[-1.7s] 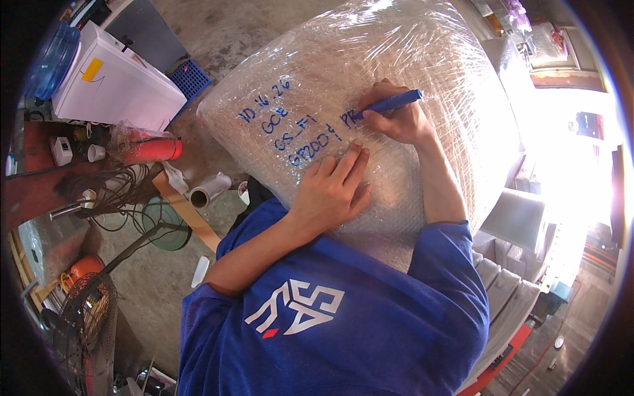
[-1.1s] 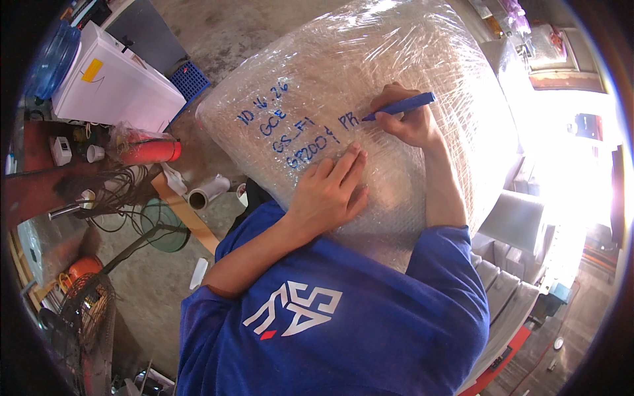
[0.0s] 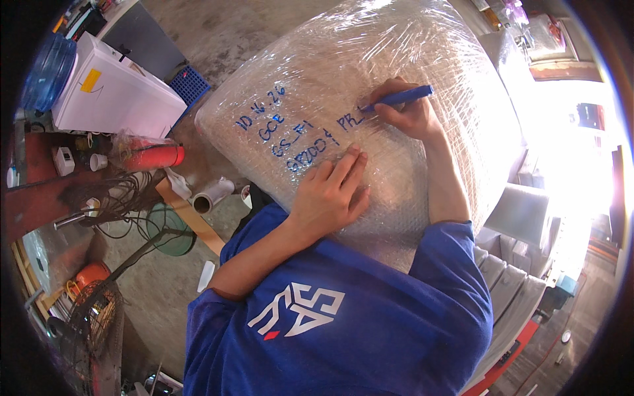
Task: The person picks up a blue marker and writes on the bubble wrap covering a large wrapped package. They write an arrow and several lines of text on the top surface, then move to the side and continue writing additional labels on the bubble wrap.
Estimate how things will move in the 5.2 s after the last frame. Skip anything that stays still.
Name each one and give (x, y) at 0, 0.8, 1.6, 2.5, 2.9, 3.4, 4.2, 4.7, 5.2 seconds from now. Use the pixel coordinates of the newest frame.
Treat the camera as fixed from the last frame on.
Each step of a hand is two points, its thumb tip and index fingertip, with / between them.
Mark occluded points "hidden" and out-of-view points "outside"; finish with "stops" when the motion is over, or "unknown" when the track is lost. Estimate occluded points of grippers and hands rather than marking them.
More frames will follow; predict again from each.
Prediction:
blue marker: (398, 98) (406, 96) (402, 81) (397, 73) (410, 71) (401, 73) (378, 203) (368, 203) (365, 200)
left hand: (364, 191)/(361, 160) (363, 190)/(360, 161) (362, 187)/(359, 159) (326, 218)/(322, 200) (320, 223)/(322, 201) (323, 223)/(322, 200) (334, 222)/(317, 202) stops
right hand: (376, 109)/(374, 98) (381, 105)/(379, 97) (384, 77)/(376, 69) (383, 64)/(371, 60) (396, 59)/(385, 56) (385, 65)/(378, 57) (355, 213)/(351, 202) (347, 211)/(342, 201) (346, 208)/(341, 200)

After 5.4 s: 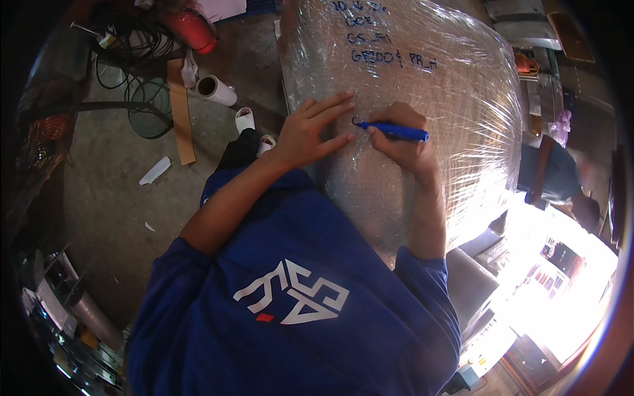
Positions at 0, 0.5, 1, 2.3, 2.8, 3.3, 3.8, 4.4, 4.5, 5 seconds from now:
blue marker: (394, 131) (398, 127) (421, 125) (415, 126) (417, 126) (419, 124) (444, 123) (434, 125) (433, 127) (440, 126)
right hand: (373, 129)/(374, 119) (377, 126)/(379, 117) (392, 121)/(396, 113) (389, 121)/(393, 114) (393, 120)/(395, 114) (398, 118)/(400, 112) (418, 114)/(422, 108) (413, 123)/(414, 112) (413, 124)/(414, 113) (419, 119)/(421, 113)

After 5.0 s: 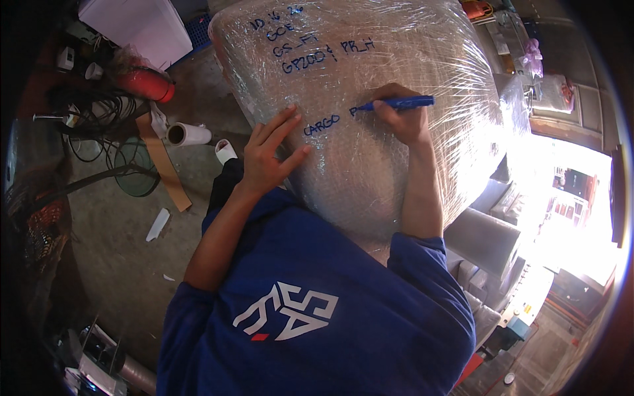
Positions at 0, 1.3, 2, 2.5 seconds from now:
blue marker: (398, 104) (404, 104) (409, 102) (427, 90)
right hand: (374, 104)/(374, 98) (382, 104)/(380, 100) (388, 99)/(387, 95) (408, 81)/(406, 75)

